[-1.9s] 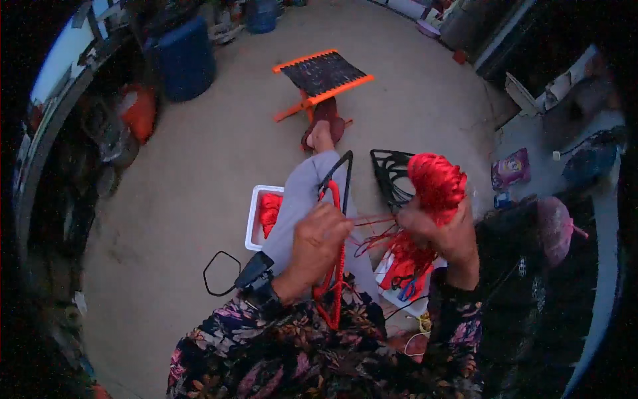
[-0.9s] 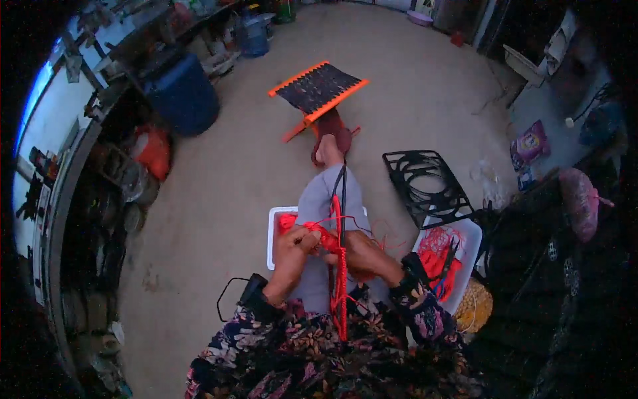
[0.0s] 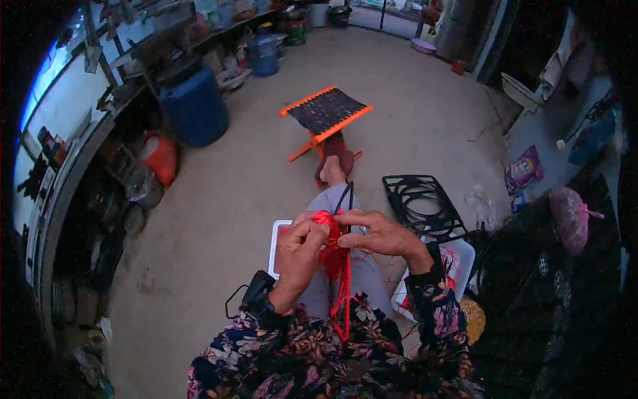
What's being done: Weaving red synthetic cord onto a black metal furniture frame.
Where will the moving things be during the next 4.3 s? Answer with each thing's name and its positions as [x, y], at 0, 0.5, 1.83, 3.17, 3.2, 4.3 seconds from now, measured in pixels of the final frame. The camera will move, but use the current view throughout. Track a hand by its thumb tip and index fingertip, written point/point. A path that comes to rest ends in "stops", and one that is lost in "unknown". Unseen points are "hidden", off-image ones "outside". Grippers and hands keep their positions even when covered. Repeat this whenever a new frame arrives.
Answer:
bundle of red cord: [328, 239] [337, 226] [371, 256] [418, 287] [419, 287] [382, 203]
left hand: [324, 229]/[327, 237] [300, 219]/[308, 222] [335, 244]/[342, 243] [338, 253]/[351, 260] [337, 253]/[350, 260] [346, 202]/[341, 181]
right hand: [341, 248]/[334, 228] [353, 228]/[350, 218] [356, 256]/[355, 248] [438, 274]/[438, 278] [437, 274]/[438, 278] [374, 210]/[365, 156]

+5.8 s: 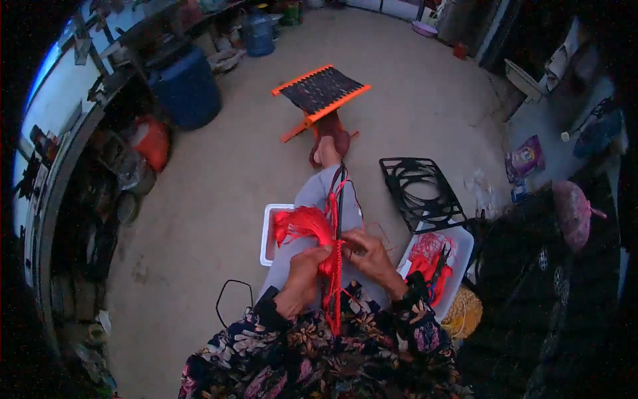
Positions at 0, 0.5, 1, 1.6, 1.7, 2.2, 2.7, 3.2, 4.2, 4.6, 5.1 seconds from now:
bundle of red cord: [309, 225] [358, 229] [439, 210] [404, 239] [397, 239] [388, 244] [388, 244] [440, 248] [401, 249] [436, 244] [513, 234]
left hand: [325, 248]/[329, 248] [333, 245]/[339, 247] [334, 240]/[345, 243] [329, 220]/[337, 212] [330, 213]/[336, 204] [332, 214]/[338, 208] [337, 186]/[342, 186] [316, 221]/[317, 213] [329, 238]/[331, 236] [329, 239]/[332, 237] [340, 243]/[344, 230]
right hand: [344, 252]/[339, 238] [370, 240]/[372, 230] [461, 203]/[447, 195] [409, 210]/[415, 222] [399, 212]/[405, 224] [384, 222]/[391, 232] [384, 227]/[386, 231] [451, 223]/[449, 226] [387, 247]/[384, 239] [424, 247]/[430, 232] [563, 179]/[552, 132]

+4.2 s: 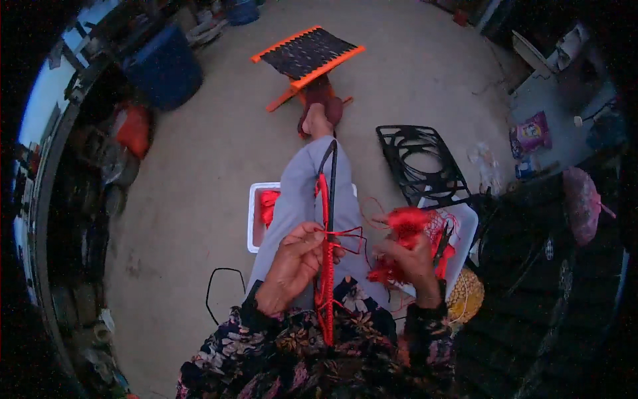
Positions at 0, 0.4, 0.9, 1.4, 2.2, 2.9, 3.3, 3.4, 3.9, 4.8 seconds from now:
black frame partly wrapped in red cord: [327, 242] [330, 245] [334, 246] [338, 217] [322, 255] [326, 247] [326, 247] [326, 247] [326, 247] [329, 242]
bundle of red cord: [401, 242] [442, 244] [550, 307] outside [454, 211] [317, 229] [302, 224] [300, 224] [436, 223] [395, 240]
left hand: [316, 233]/[319, 229] [316, 233]/[321, 230] [328, 240]/[334, 223] [334, 234]/[335, 212] [294, 206]/[307, 225] [305, 222]/[311, 229] [291, 210]/[286, 220] [296, 210]/[292, 219] [274, 196]/[283, 209] [317, 214]/[320, 218]
right hand: [384, 241]/[381, 229] [428, 247]/[435, 228] unknown

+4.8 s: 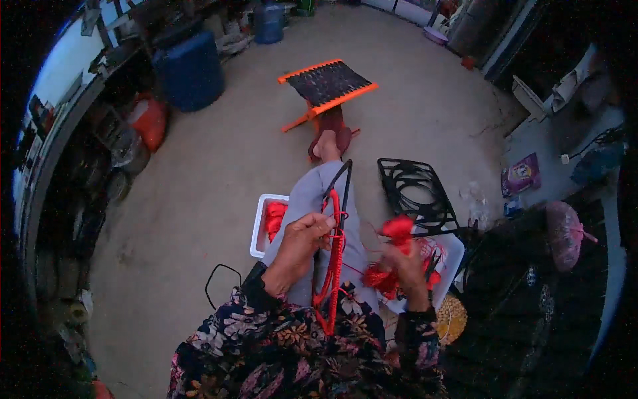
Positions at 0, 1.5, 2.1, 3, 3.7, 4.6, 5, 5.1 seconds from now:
black frame partly wrapped in red cord: [337, 246] [351, 250] [351, 253] [349, 253] [355, 258] [350, 242] [334, 255] [328, 255]
bundle of red cord: [392, 252] [426, 272] [434, 301] [432, 311] [370, 239] [354, 266] [359, 268] [369, 266]
left hand: [330, 220]/[332, 224] [340, 240]/[351, 243] [340, 241]/[350, 245] [345, 240]/[354, 253] [343, 245]/[354, 241] [339, 257]/[352, 254] [324, 244]/[338, 245] [320, 245]/[336, 247]
right hand: [386, 247]/[386, 244] [445, 266]/[443, 269] [444, 302]/[447, 302] [439, 310]/[439, 310] [355, 245]/[364, 238] [345, 271]/[356, 253] [350, 271]/[352, 272] [356, 269]/[358, 271]

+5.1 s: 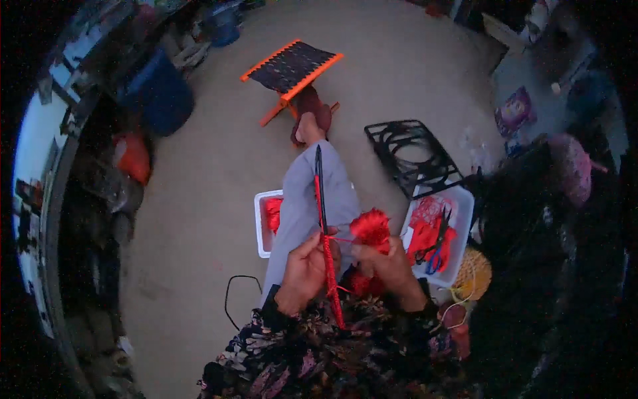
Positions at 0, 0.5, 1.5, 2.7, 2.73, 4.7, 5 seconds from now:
black frame partly wrapped in red cord: [326, 241] [300, 241] [297, 242] [313, 240] [313, 240] [324, 233] [328, 232]
bundle of red cord: [369, 244] [353, 189] [337, 188] [354, 173] [351, 168] [309, 209] [318, 205]
left hand: [314, 233]/[332, 231] [291, 238]/[311, 228] [292, 239]/[303, 234] [299, 188]/[287, 165] [307, 181]/[292, 155] [322, 220]/[331, 212] [324, 220]/[334, 211]
right hand: [355, 250]/[359, 251] [341, 202]/[339, 193] [331, 217]/[325, 197] [351, 175]/[328, 134] [339, 167]/[307, 128] [343, 229]/[338, 212] [342, 224]/[342, 214]

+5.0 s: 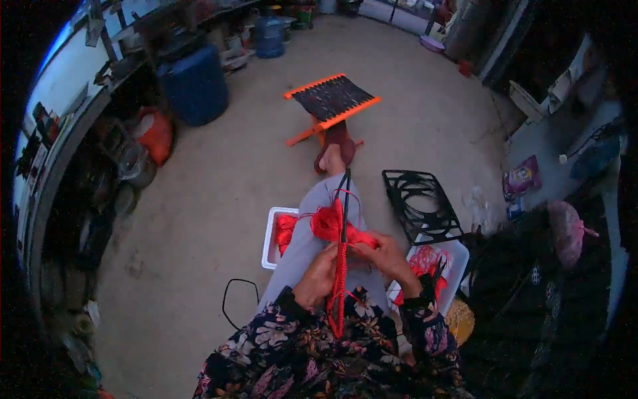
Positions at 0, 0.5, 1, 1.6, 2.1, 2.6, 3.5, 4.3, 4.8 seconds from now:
bundle of red cord: [339, 228] [397, 213] [535, 294] [398, 261] [392, 255] [393, 247] [448, 219] [329, 244] [324, 238]
left hand: [341, 243]/[350, 237] [339, 239]/[343, 238] [340, 245]/[348, 237] [343, 248]/[347, 236] [344, 251]/[353, 242] [348, 252]/[357, 242] [341, 227]/[343, 229] [316, 240]/[317, 244] [309, 223]/[308, 228]
right hand: [357, 250]/[357, 242] [422, 214]/[416, 189] [568, 260]/[558, 230] [389, 251]/[392, 244] [380, 246]/[383, 240] [385, 232]/[388, 226] [443, 206]/[449, 197] [324, 254]/[325, 239] [358, 234]/[359, 216]

